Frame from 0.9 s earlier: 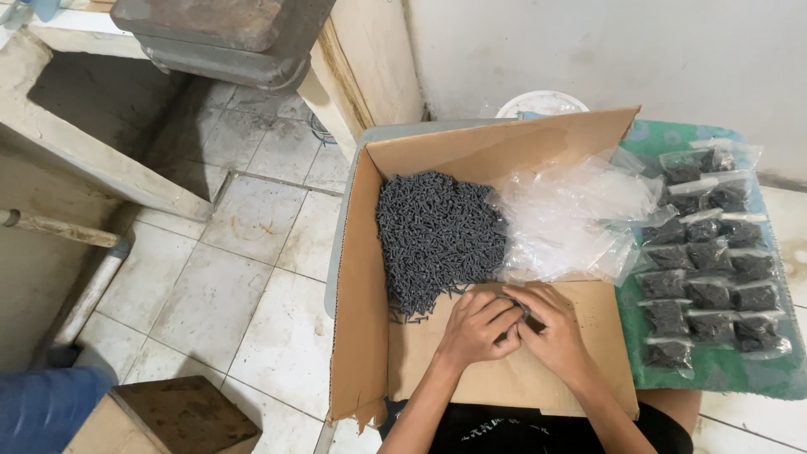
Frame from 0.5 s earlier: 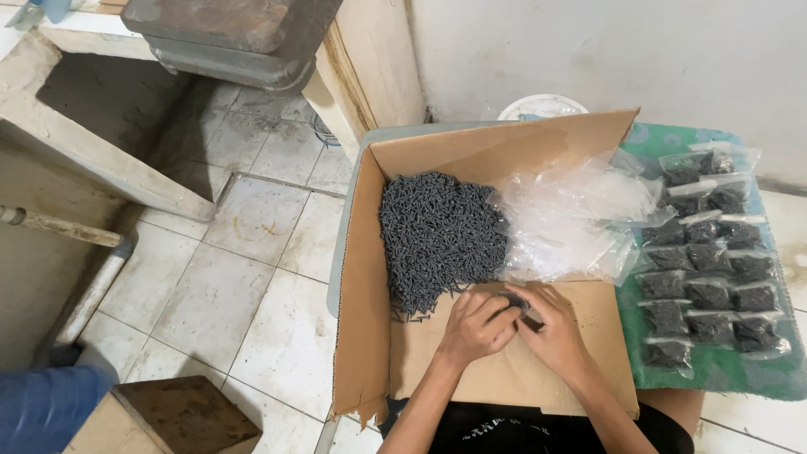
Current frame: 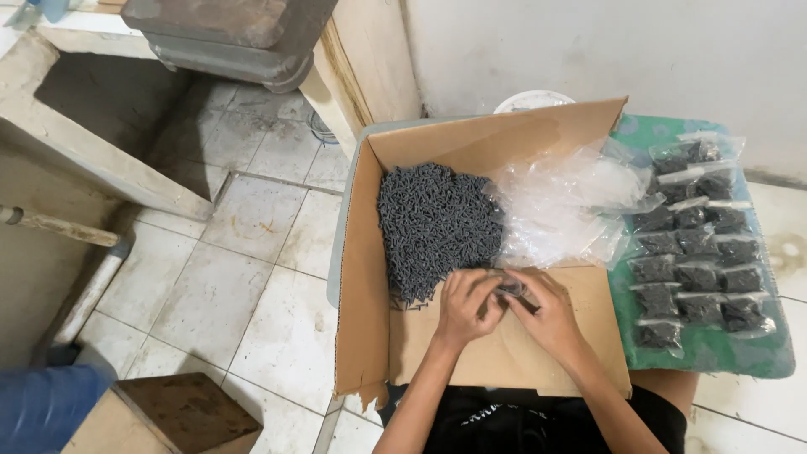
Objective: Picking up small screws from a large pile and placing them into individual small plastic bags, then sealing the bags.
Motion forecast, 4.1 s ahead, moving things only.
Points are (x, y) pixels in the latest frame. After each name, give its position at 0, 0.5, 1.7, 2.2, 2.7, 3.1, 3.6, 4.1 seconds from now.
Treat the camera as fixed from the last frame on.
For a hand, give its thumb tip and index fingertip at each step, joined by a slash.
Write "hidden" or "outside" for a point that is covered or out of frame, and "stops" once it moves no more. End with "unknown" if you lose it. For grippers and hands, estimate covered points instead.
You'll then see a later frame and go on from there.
left hand: (493, 295)/(501, 281) (496, 296)/(506, 266) (498, 293)/(503, 260) (499, 291)/(502, 259) (502, 289)/(504, 256) (500, 288)/(504, 257) (504, 285)/(508, 256) (506, 285)/(509, 252)
right hand: (507, 295)/(504, 270) (510, 289)/(509, 265) (512, 292)/(514, 264) (514, 292)/(517, 261) (530, 354)/(534, 331) (533, 346)/(524, 329) (526, 324)/(531, 326) (517, 374)/(531, 327)

